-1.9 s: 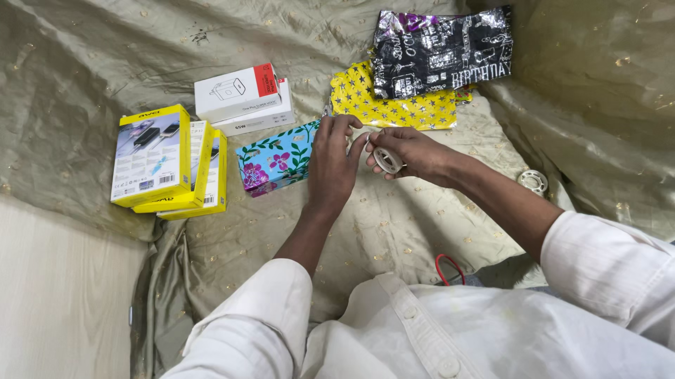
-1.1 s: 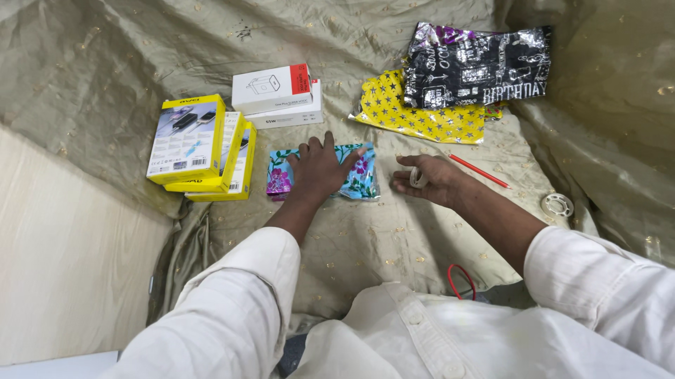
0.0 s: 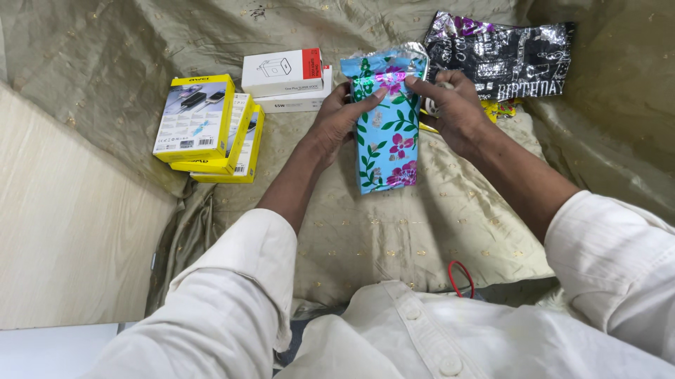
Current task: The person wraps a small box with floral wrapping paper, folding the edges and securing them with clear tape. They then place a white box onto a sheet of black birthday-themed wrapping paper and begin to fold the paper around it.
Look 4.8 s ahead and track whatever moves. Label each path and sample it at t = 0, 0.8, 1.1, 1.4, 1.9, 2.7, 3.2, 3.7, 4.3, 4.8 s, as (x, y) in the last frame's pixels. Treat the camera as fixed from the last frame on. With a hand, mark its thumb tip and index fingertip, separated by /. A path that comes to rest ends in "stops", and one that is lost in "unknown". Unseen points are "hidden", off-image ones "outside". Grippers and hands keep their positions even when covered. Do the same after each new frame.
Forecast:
box wrapped in blue floral paper: (386, 126) (391, 121) (387, 118) (386, 118) (381, 118) (383, 117) (383, 117) (392, 115) stops
roll of clear tape: (444, 87) (445, 84) (435, 70) (431, 69) (429, 68) (452, 73) (442, 77) (471, 73) (465, 86) (444, 81)
left hand: (382, 94)/(371, 88) (368, 94)/(345, 83) (365, 93)/(348, 76) (357, 84)/(349, 62) (360, 77)/(324, 55) (368, 92)/(352, 85) (369, 92)/(352, 85) (374, 92)/(358, 83) (382, 98)/(368, 87) (377, 89)/(366, 84)
right hand: (410, 83)/(433, 77) (416, 99)/(445, 76) (406, 98)/(435, 65) (400, 101)/(433, 64) (395, 96)/(430, 63) (416, 85)/(449, 66) (419, 88)/(442, 77) (446, 63)/(469, 54) (427, 96)/(459, 81) (422, 89)/(443, 79)

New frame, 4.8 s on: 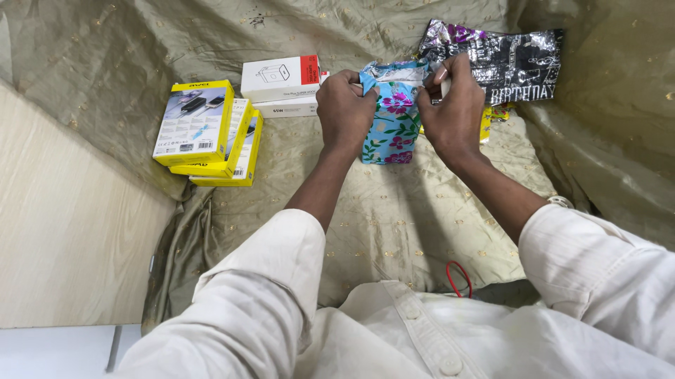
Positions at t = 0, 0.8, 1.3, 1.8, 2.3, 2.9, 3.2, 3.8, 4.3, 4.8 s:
box wrapped in blue floral paper: (391, 117) (396, 108) (393, 114) (397, 116) (397, 117) (400, 115) (399, 115) (404, 115) (407, 118) (404, 122)
roll of clear tape: (443, 80) (435, 79) (443, 70) (441, 72) (441, 84) (447, 87) (446, 88) (446, 89) (450, 97) (445, 94)
left hand: (377, 89)/(366, 84) (385, 81)/(379, 70) (384, 93)/(383, 73) (388, 93)/(385, 81) (393, 101)/(388, 87) (398, 109)/(390, 79) (392, 105)/(390, 92) (399, 112)/(397, 98) (394, 111)/(395, 98) (392, 103)/(388, 97)
right hand: (421, 88)/(442, 78) (417, 84)/(435, 76) (415, 95)/(437, 78) (418, 88)/(437, 76) (416, 100)/(439, 85) (426, 96)/(446, 86) (424, 96)/(444, 85) (429, 94)/(444, 85) (435, 99)/(449, 95) (424, 99)/(442, 90)

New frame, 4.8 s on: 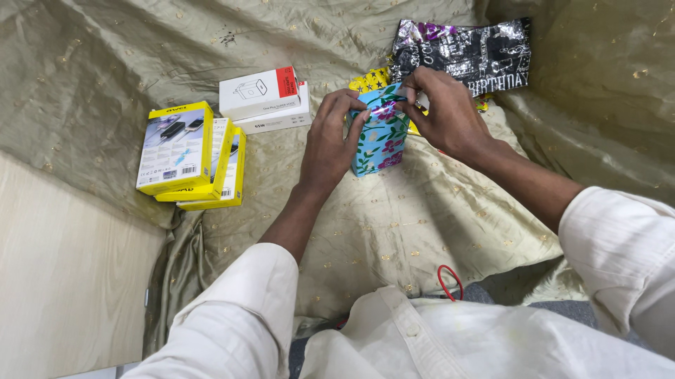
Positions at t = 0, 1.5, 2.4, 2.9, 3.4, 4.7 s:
roll of clear tape: (418, 98) (417, 81) (419, 78) (416, 81) (418, 84) (390, 92)
left hand: (365, 112)/(361, 106) (367, 106)/(365, 96) (375, 111)/(370, 103) (379, 113)/(371, 106) (373, 120)/(369, 106) (388, 133)/(381, 119)
right hand: (397, 105)/(414, 94) (399, 95)/(413, 81) (403, 88)/(414, 79) (398, 91)/(411, 80) (404, 93)/(415, 84) (384, 112)/(390, 102)

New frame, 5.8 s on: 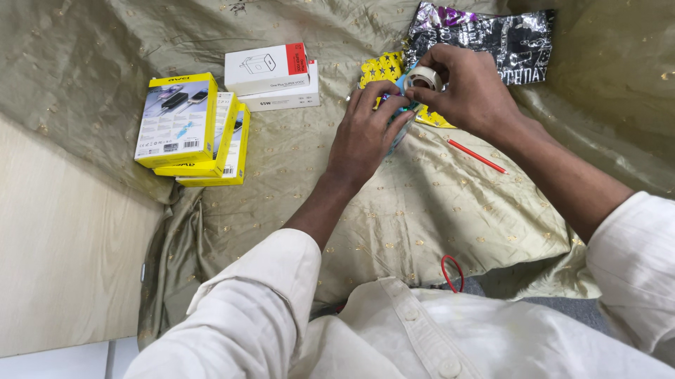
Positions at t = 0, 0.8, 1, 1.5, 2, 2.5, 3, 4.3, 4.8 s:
box wrapped in blue floral paper: (399, 114) (398, 112) (393, 110) (394, 102) (393, 102) (397, 99) (392, 103) (398, 101) (401, 99)
roll of clear tape: (423, 82) (424, 90) (419, 99) (418, 99) (409, 107) (409, 130) (402, 124) (411, 125) (411, 125)
left hand: (410, 116)/(404, 102) (396, 108)/(393, 95) (390, 105)/(390, 92) (388, 100)/(395, 82) (378, 100)/(392, 78) (393, 117)/(392, 85) (388, 106)/(389, 82) (392, 107)/(388, 83) (394, 105)/(387, 84)
right hand: (412, 93)/(424, 74) (406, 99)/(411, 76) (405, 113)/(408, 84) (407, 106)/(406, 84) (397, 116)/(406, 90) (404, 134)/(412, 107) (387, 131)/(399, 105) (483, 175)/(494, 168) (476, 173)/(486, 162)

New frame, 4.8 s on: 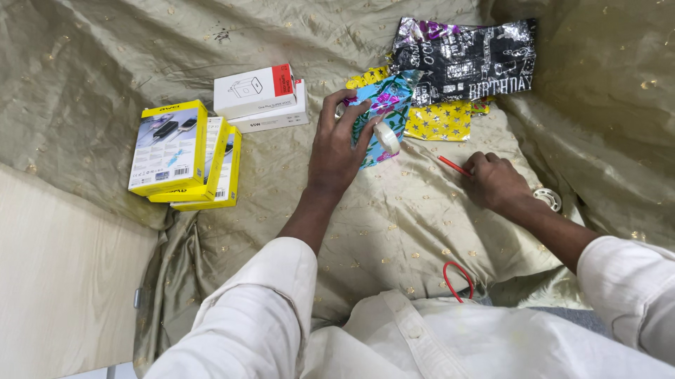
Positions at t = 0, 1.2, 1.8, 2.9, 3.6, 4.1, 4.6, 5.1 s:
red pen: (458, 167) (423, 84) (405, 96) (402, 89) (420, 79) (442, 101) (424, 100) (408, 90)
right hand: (463, 180)/(473, 169) (396, 97)/(394, 99) (385, 113)/(384, 106) (378, 109)/(383, 101) (385, 107)/(392, 103) (402, 110)/(410, 107) (386, 119)/(388, 112) (383, 113)/(390, 108)

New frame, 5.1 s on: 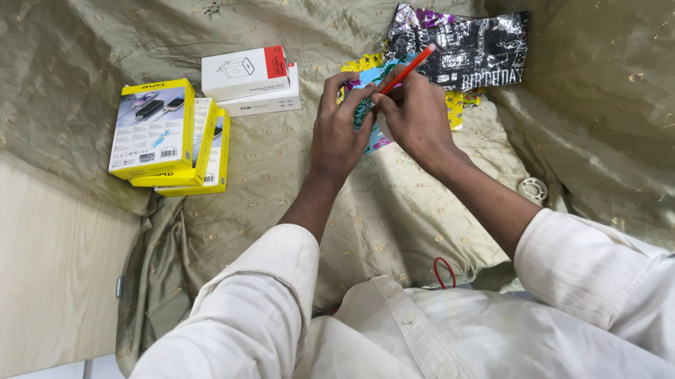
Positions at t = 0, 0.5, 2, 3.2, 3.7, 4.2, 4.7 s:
red pen: (404, 73) (400, 78) (398, 98) (437, 107) (417, 64) (410, 68) (413, 67)
right hand: (377, 96)/(384, 92) (377, 105)/(387, 97) (392, 115)/(391, 143) (435, 112)/(426, 120) (390, 84)/(391, 78) (388, 87)/(386, 83) (390, 87)/(389, 86)

